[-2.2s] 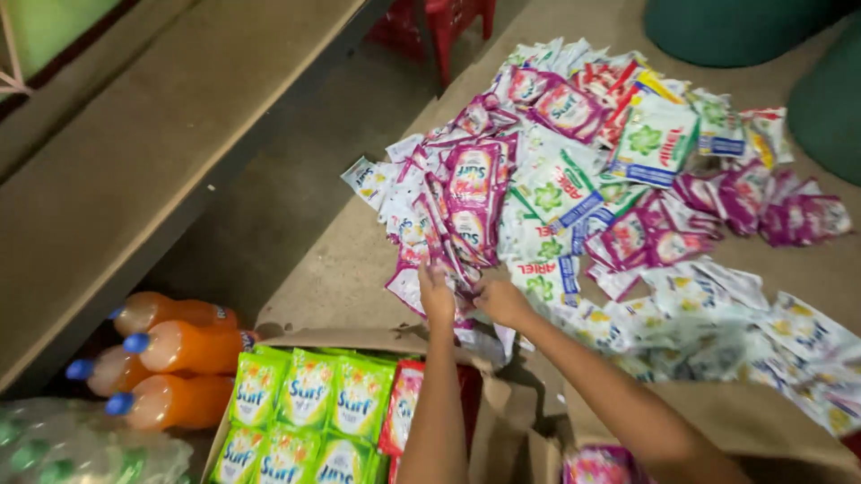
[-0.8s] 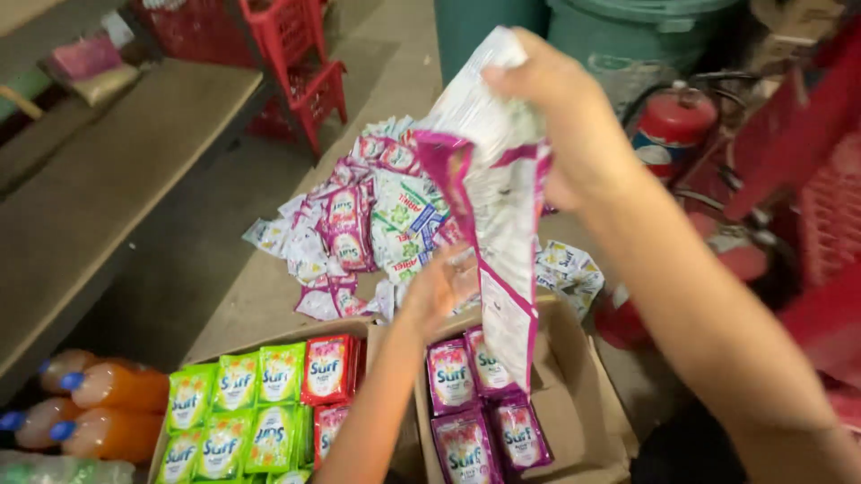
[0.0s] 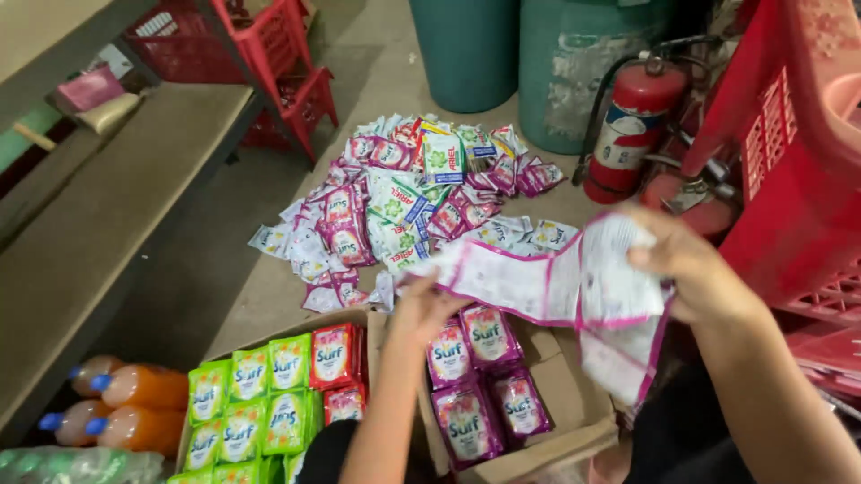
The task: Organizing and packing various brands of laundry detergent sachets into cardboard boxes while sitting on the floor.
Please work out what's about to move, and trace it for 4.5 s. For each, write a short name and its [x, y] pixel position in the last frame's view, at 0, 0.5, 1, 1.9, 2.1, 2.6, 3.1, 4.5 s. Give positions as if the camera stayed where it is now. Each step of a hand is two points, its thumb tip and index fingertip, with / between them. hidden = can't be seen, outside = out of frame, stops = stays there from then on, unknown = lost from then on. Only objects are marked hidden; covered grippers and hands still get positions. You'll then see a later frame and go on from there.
strip of purple Surf detergent sachets: [572, 286] [449, 297] [512, 286] [502, 307] [509, 306] [514, 302] [515, 302] [520, 321]
left hand: [437, 269]/[450, 261] [444, 287]/[441, 276] [516, 301]/[496, 270] [485, 289]/[482, 303] [485, 288]/[476, 305] [497, 292]/[488, 289] [498, 290]/[494, 278] [503, 300]/[495, 298]
right hand: [638, 252]/[609, 233] [528, 323]/[526, 299] [492, 339]/[493, 311] [522, 288]/[504, 287] [523, 300]/[533, 268] [530, 294]/[527, 280] [532, 290]/[534, 278] [541, 305]/[537, 301]

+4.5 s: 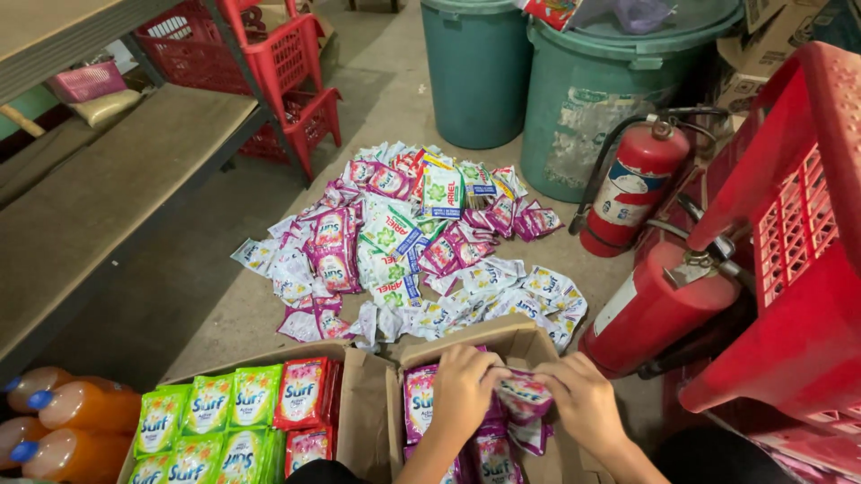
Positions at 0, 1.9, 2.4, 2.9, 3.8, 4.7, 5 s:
strip of purple Surf detergent sachets: [522, 397] hidden hidden [505, 433] [496, 387] stops
right hand: [546, 379]/[541, 374] [517, 356]/[517, 353] unknown

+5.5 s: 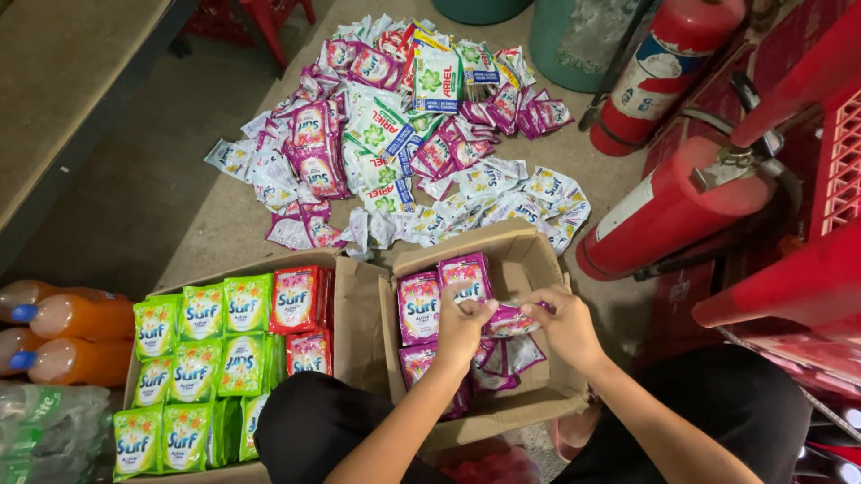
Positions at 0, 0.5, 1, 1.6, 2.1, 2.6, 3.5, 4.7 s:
strip of purple Surf detergent sachets: [509, 324] [509, 322] [507, 330] [502, 340] [495, 336] [497, 336] [523, 336] [551, 372]
left hand: [491, 302]/[474, 294] [501, 311]/[499, 305] [494, 317]/[491, 315] [487, 320]/[484, 321] [480, 318]/[477, 318] [485, 316]/[473, 316] [433, 278]/[430, 284] [495, 281]/[534, 289]
right hand: [524, 310]/[523, 304] [522, 306]/[522, 299] [526, 315]/[527, 307] [529, 326]/[525, 320] [512, 324]/[513, 309] [513, 314]/[510, 314] [548, 316]/[547, 317] [668, 470]/[655, 474]

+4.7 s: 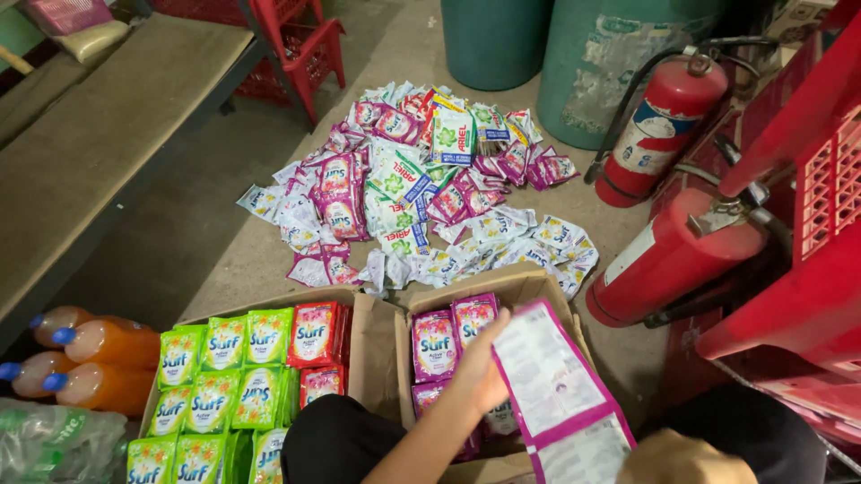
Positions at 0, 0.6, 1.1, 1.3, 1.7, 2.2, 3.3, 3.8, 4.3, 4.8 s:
strip of purple Surf detergent sachets: [558, 397] [522, 348] [515, 350] [514, 349] [516, 351] [517, 349] [528, 353] [513, 358] [512, 357] [516, 370]
left hand: [505, 310]/[542, 319] [511, 354]/[521, 323] [542, 377]/[539, 348] [539, 378]/[535, 342] [542, 383]/[535, 339] [538, 370]/[532, 335] [510, 331]/[503, 319] [497, 340]/[497, 337] [498, 337]/[494, 337] [502, 343]/[499, 340]
right hand: outside [557, 332]/[554, 330] [549, 336]/[548, 323] [548, 338]/[546, 326] [550, 336]/[546, 331] [547, 335]/[543, 330] [554, 334]/[567, 335] [540, 342]/[536, 332] [521, 377]/[518, 303] [536, 344]/[533, 337]

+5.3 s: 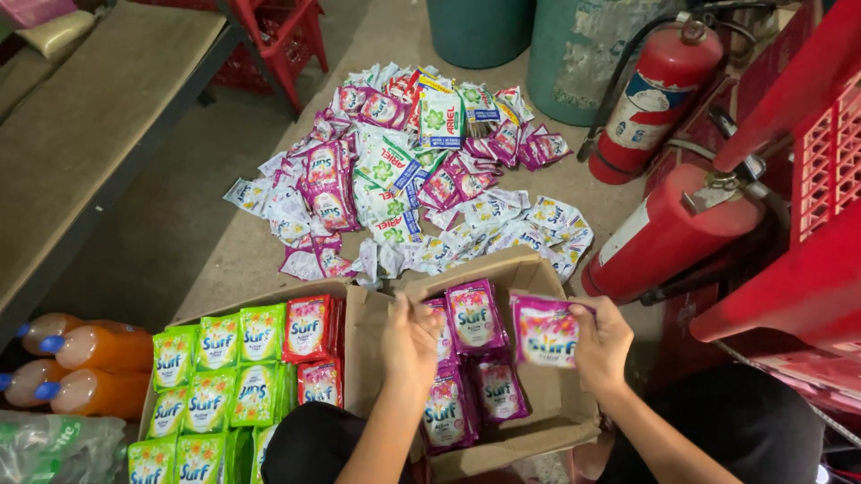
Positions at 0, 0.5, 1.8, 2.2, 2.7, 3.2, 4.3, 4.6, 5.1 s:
strip of purple Surf detergent sachets: [548, 332] [513, 374] [537, 350] [530, 354] [530, 350] [510, 344] [499, 330] [479, 307] [481, 319]
left hand: [413, 298]/[427, 299] [476, 311]/[516, 323] [498, 330]/[508, 311] [498, 330]/[524, 331] [521, 343]/[516, 333] [498, 326]/[504, 327] [489, 325]/[501, 324] [466, 310]/[478, 311] [484, 328]/[468, 319]
right hand: [574, 306]/[569, 305] [553, 380]/[545, 386] [538, 301]/[530, 312] [527, 318]/[526, 308] [530, 322]/[537, 302] [516, 321]/[508, 324] [505, 329]/[524, 307] [538, 307]/[509, 307] [502, 320]/[500, 311]

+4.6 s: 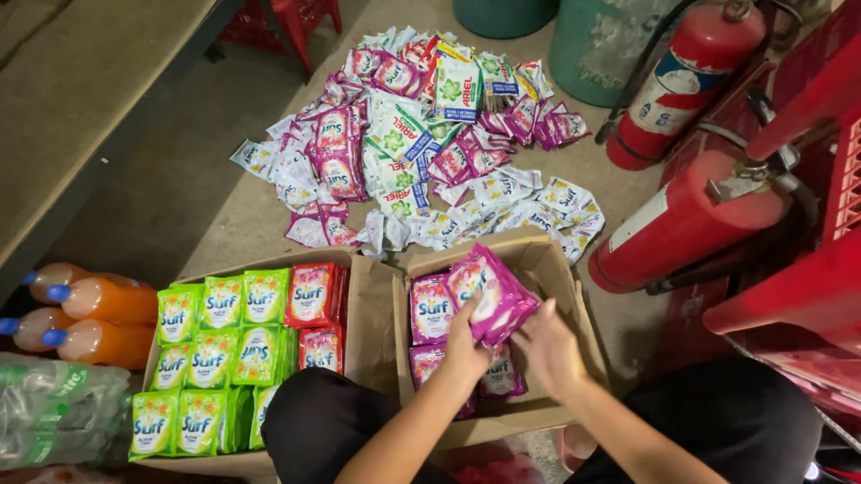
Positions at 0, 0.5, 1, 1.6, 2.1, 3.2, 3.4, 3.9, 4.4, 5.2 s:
strip of purple Surf detergent sachets: [490, 294] [492, 306] [513, 316] [527, 325] [521, 327] [523, 335] [525, 333] [533, 336] [526, 341] [522, 331]
left hand: [477, 297]/[488, 298] [495, 315]/[478, 305] [459, 323]/[493, 317] [511, 325]/[496, 306] [507, 324]/[492, 301] [504, 329]/[500, 315] [504, 327]/[505, 312] [500, 326]/[517, 325] [480, 316]/[515, 324] [481, 296]/[499, 311]
right hand: [552, 298]/[520, 296] [513, 309]/[511, 299] [549, 296]/[526, 295] [566, 284]/[543, 283] [579, 279]/[554, 294] [548, 299]/[522, 317] [545, 305]/[527, 315] [531, 322]/[549, 313] [528, 329]/[540, 321] [540, 317]/[537, 315]

